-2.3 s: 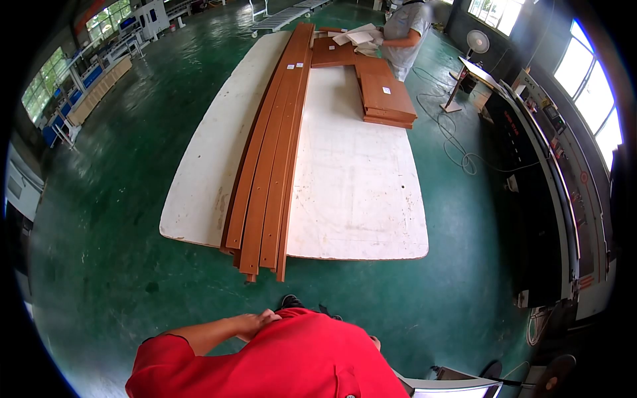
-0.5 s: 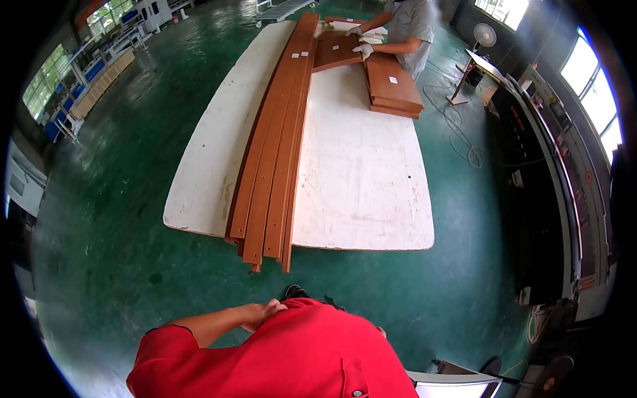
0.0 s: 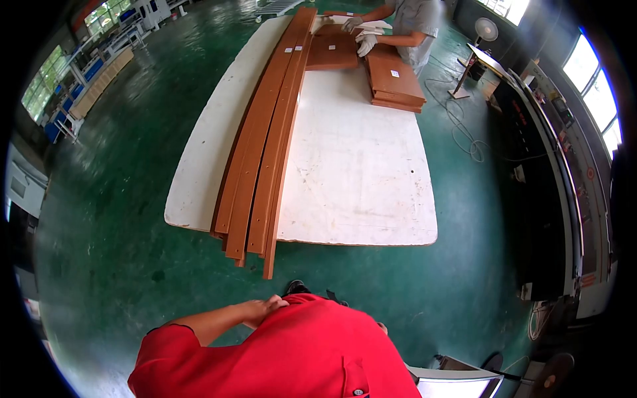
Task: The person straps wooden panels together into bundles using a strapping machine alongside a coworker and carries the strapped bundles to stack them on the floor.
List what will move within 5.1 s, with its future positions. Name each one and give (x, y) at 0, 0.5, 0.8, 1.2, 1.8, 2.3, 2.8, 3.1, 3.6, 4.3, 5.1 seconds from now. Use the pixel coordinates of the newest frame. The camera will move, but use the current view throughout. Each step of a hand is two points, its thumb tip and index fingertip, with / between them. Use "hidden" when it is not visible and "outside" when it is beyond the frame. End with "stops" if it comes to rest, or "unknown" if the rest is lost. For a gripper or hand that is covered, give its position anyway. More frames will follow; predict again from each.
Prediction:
left hand: (271, 329)/(287, 305) (268, 327)/(283, 304) (266, 326)/(282, 302) (266, 328)/(282, 303) (266, 328)/(284, 304) (268, 328)/(286, 303) (270, 329)/(285, 305) (269, 329)/(285, 306) (263, 329)/(281, 304) (260, 237)/(258, 221) (266, 223)/(260, 206)
right hand: (372, 322)/(371, 322) (369, 321)/(368, 321) (368, 322)/(368, 322) (369, 323)/(368, 323) (369, 324)/(368, 324) (370, 323)/(369, 323) (370, 323)/(369, 324) (370, 324)/(369, 324) (368, 322)/(368, 322) (361, 311)/(360, 312) (378, 299)/(378, 298)

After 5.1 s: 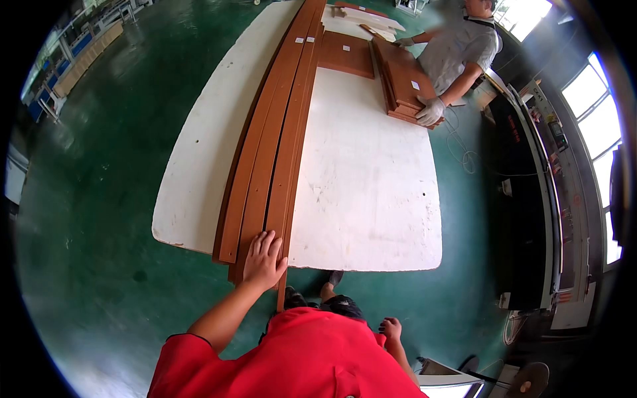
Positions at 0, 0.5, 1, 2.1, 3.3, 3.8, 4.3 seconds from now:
right hand: (385, 321)/(384, 319) (421, 251)/(430, 242) (420, 249)/(428, 239) (417, 251)/(429, 240) (424, 213)/(425, 211) (422, 242)/(428, 231) (436, 239)/(437, 238)

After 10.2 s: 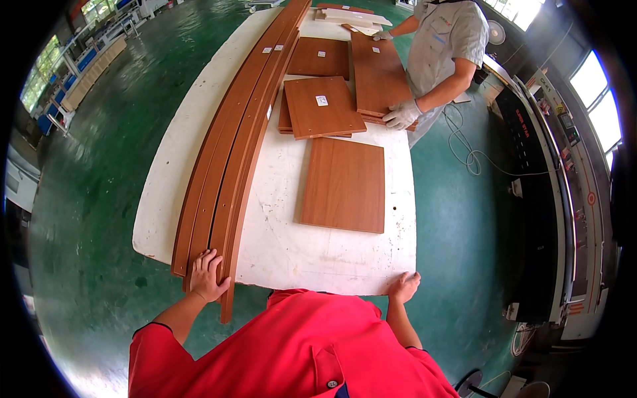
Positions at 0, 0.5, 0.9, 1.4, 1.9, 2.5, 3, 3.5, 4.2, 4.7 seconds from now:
right hand: (408, 273)/(417, 273) (409, 273)/(418, 273) (408, 272)/(417, 274) (408, 272)/(418, 272) (368, 332)/(368, 334) (311, 391)/(310, 392) outside outside outside outside

